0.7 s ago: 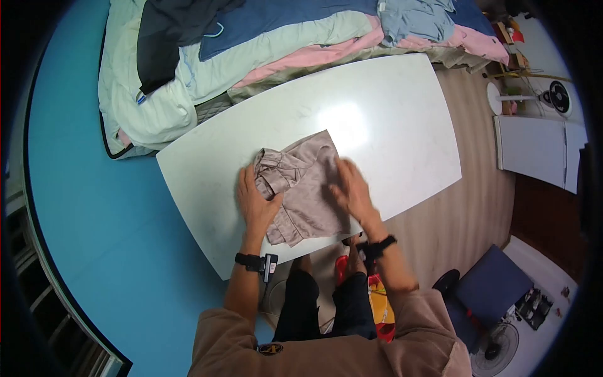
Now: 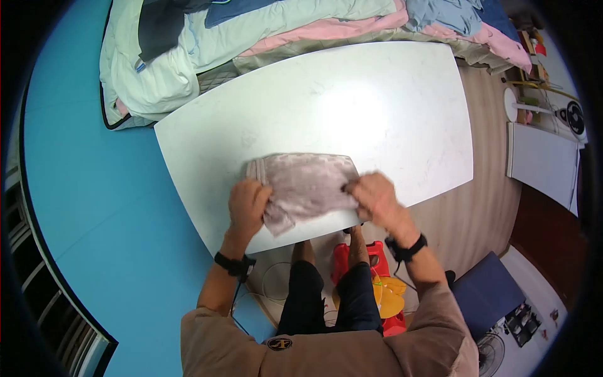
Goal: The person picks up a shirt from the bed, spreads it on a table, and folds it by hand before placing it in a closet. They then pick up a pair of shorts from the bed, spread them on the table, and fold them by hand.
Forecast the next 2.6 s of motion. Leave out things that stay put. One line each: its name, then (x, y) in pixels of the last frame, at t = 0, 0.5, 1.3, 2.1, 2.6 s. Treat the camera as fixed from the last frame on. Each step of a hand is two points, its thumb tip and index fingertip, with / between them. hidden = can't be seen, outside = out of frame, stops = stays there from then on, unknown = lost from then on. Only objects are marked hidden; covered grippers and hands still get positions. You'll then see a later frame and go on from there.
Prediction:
pinkish-beige satin shorts: (303, 187) (303, 193) (391, 279) (575, 201) hidden
left hand: (265, 198)/(267, 187) (256, 202)/(260, 176) (353, 303)/(350, 279) (570, 211)/(560, 203) unknown
right hand: (358, 198)/(347, 186) (350, 205)/(354, 171) (437, 253)/(437, 243) unknown

